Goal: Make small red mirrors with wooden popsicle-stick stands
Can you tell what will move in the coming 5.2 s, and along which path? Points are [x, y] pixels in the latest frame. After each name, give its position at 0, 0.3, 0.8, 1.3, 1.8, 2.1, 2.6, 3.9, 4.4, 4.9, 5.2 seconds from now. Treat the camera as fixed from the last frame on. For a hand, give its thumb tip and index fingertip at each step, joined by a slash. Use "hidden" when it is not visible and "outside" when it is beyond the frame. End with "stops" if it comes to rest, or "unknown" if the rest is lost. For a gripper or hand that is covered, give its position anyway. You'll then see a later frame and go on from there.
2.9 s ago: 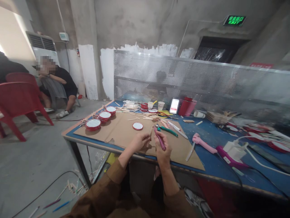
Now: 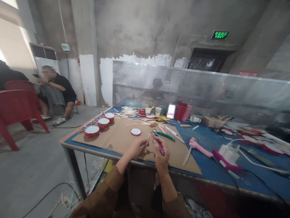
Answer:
right hand: [155, 142]/[154, 138] [157, 142]/[155, 138] [155, 142]/[154, 137] [156, 142]/[154, 138] [156, 142]/[154, 138] [156, 142]/[155, 138] [159, 135]/[158, 135] [153, 139]/[152, 138] stops

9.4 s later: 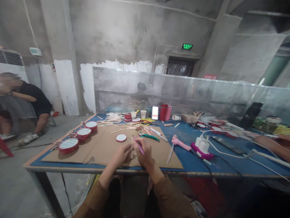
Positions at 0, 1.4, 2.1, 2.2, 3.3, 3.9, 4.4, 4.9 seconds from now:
pink marker pen: [140, 147] [140, 147] [139, 146] [139, 146] hidden hidden [148, 150] [147, 143]

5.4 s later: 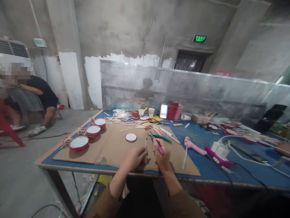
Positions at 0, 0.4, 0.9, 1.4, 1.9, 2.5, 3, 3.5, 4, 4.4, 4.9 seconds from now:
pink marker pen: [159, 146] [162, 146] [156, 152] stops
right hand: [154, 141]/[153, 141] [156, 141]/[156, 141] [153, 150]/[149, 147] stops

